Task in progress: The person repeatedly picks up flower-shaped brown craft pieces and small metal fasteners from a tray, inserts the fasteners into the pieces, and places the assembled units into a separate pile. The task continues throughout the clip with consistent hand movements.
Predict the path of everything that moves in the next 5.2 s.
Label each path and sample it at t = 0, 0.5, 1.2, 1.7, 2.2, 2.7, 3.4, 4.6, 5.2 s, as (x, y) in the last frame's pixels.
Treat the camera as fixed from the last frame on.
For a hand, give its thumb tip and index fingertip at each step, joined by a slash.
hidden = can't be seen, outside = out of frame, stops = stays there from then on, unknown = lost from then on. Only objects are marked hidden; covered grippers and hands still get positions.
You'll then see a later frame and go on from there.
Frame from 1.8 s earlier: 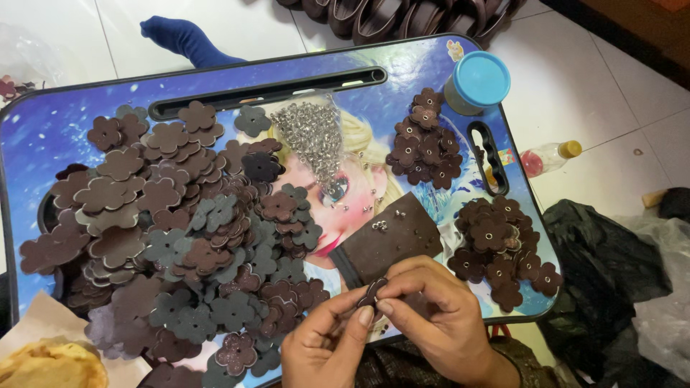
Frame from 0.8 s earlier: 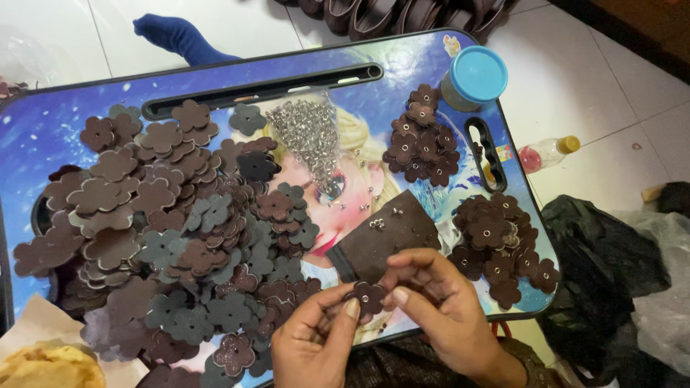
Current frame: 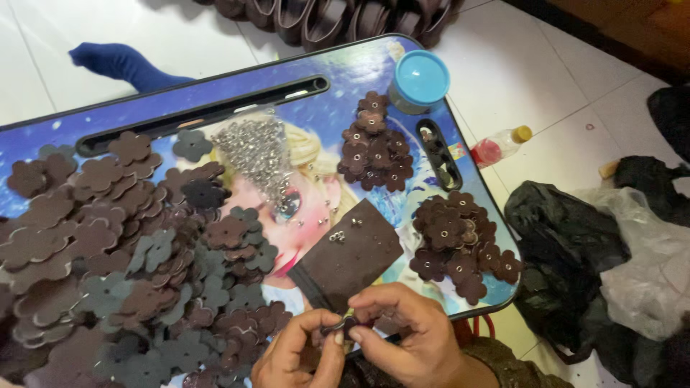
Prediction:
brown flower-shaped piece: (343, 325) (359, 339) (387, 294) (410, 250) (402, 187) stops
brown flower-shaped piece: hidden hidden hidden hidden hidden hidden hidden (331, 328) (349, 321)
small metal eyelet: hidden hidden hidden hidden hidden hidden hidden (375, 327) (359, 326)
left hand: (336, 332)/(331, 316) (345, 341)/(346, 325) (257, 342)/(241, 314) (241, 337)/(214, 320) (229, 347)/(214, 328) (210, 353)/(193, 333) (209, 355)/(193, 340) (305, 336)/(318, 314) (341, 331)/(342, 307)
right hand: (359, 335)/(358, 300) (365, 340)/(362, 307) (413, 295)/(414, 258) (428, 258)/(439, 212) (446, 169)/(457, 128) (369, 256)/(369, 240) (381, 268)/(383, 252) (394, 325)/(387, 316) (373, 334)/(368, 321)

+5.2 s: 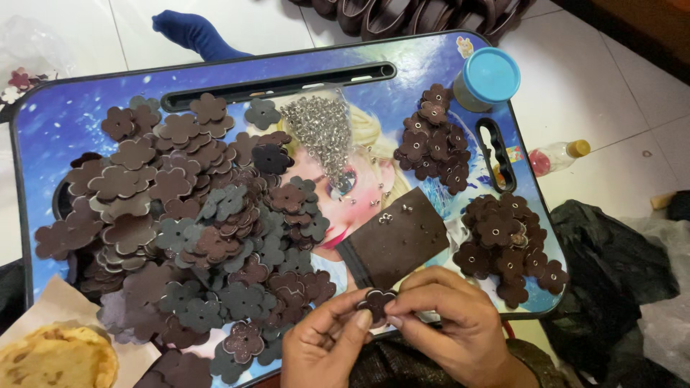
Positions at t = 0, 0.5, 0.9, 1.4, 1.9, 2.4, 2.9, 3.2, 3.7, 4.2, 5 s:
brown flower-shaped piece: (378, 304) (375, 299) (380, 301) (373, 302) (376, 306) (370, 324) (423, 238) (448, 176) stops
small metal eyelet: (387, 310) (380, 308) (375, 306) (369, 304) (374, 308) hidden hidden hidden hidden hidden hidden
left hand: (365, 315)/(368, 292) (369, 318)/(369, 293) (372, 320)/(372, 298) (359, 313)/(359, 293) (365, 318)/(365, 300) (364, 332)/(365, 318) (350, 330)/(333, 297) (243, 319)/(227, 300) (269, 320)/(249, 297) (281, 308)/(240, 280) (306, 324)/(296, 306)
right hand: (399, 320)/(397, 306) (391, 316)/(388, 305) (395, 315)/(394, 304) (412, 309)/(406, 255) (395, 317)/(390, 275) (388, 328)/(380, 292) (427, 255)/(426, 218) (451, 180)/(461, 146) (401, 226)/(404, 214) (391, 309)/(383, 299) (374, 311)/(369, 304)

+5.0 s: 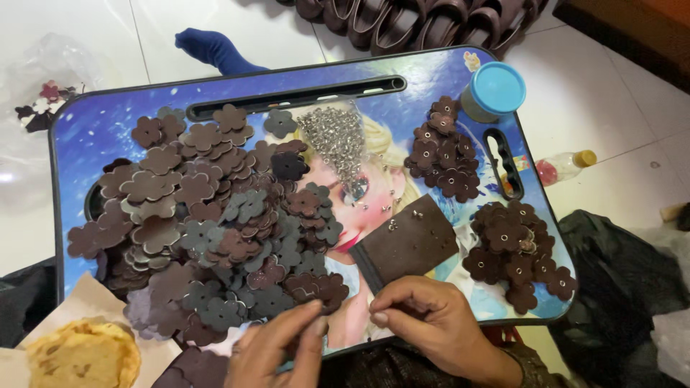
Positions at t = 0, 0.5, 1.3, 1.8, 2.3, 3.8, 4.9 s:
brown flower-shaped piece: hidden (359, 304) (373, 308) (372, 309) (368, 311) hidden hidden
small metal eyelet: hidden (386, 313) (377, 312) (372, 307) (368, 311) hidden hidden
left hand: (316, 329)/(307, 311) (353, 320)/(329, 286) (364, 326)/(355, 294) (354, 315)/(334, 274) (365, 319)/(341, 270) (289, 316)/(279, 298) (325, 321)/(318, 312)
right hand: (384, 316)/(378, 310) (399, 319)/(395, 310) (390, 319)/(391, 309) (403, 303)/(391, 275) (388, 319)/(384, 285) (429, 252)/(432, 238) (404, 245)/(405, 232)

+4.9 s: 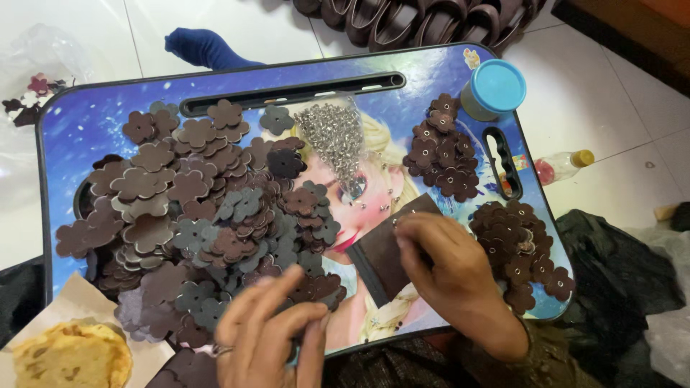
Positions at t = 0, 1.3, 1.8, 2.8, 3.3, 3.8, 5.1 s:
brown flower-shaped piece: hidden (379, 300) (382, 306) (376, 322) (391, 326) (540, 262) hidden
left hand: (321, 321)/(314, 312) (369, 318)/(353, 272) (371, 325)/(364, 285) (370, 331)/(360, 290) (371, 338)/(358, 282) (273, 310)/(261, 295) (301, 301)/(290, 272)
right hand: (402, 244)/(402, 231) (394, 314)/(388, 305) (395, 315)/(399, 300) (392, 329)/(383, 299) (411, 330)/(405, 296) (540, 263)/(550, 231) (425, 238)/(426, 226)

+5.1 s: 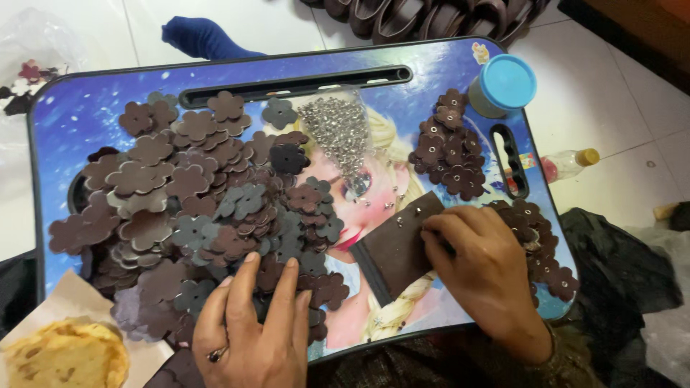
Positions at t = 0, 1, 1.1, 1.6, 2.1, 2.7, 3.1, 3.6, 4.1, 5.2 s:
brown flower-shaped piece: hidden hidden hidden (372, 306) (377, 307) (379, 311) (376, 311) (370, 327) (371, 329) (518, 287)
left hand: (301, 298)/(291, 270) (305, 295)/(293, 291) (309, 294)/(297, 292) (354, 316)/(344, 301) (358, 323)/(346, 301) (365, 320)/(358, 300) (370, 319)/(339, 271) (367, 334)/(345, 289) (357, 331)/(356, 301) (369, 330)/(352, 283)
right hand: (428, 236)/(429, 224) (412, 259)/(416, 247) (404, 276)/(407, 263) (390, 321)/(389, 309) (390, 320)/(392, 308) (395, 321)/(395, 297) (399, 313)/(391, 292) (388, 332)/(385, 306) (391, 332)/(389, 310) (513, 308)/(516, 290)

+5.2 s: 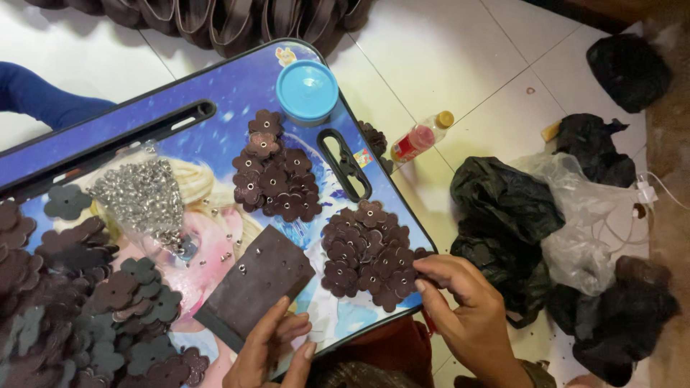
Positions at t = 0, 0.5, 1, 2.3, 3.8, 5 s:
brown flower-shaped piece: (423, 265) (396, 286) hidden hidden hidden hidden
brown flower-shaped piece: hidden hidden hidden hidden (246, 356) (269, 343)
left hand: (309, 344)/(280, 305) (295, 371)/(289, 361) outside/(176, 382) outside/(197, 368) (244, 384)/(228, 375) (265, 364)/(259, 334)
right hand: (422, 287)/(421, 269) (395, 279)/(399, 267) (301, 237)/(296, 227) (309, 243)/(305, 235) (294, 356)/(285, 349) (283, 352)/(280, 340)

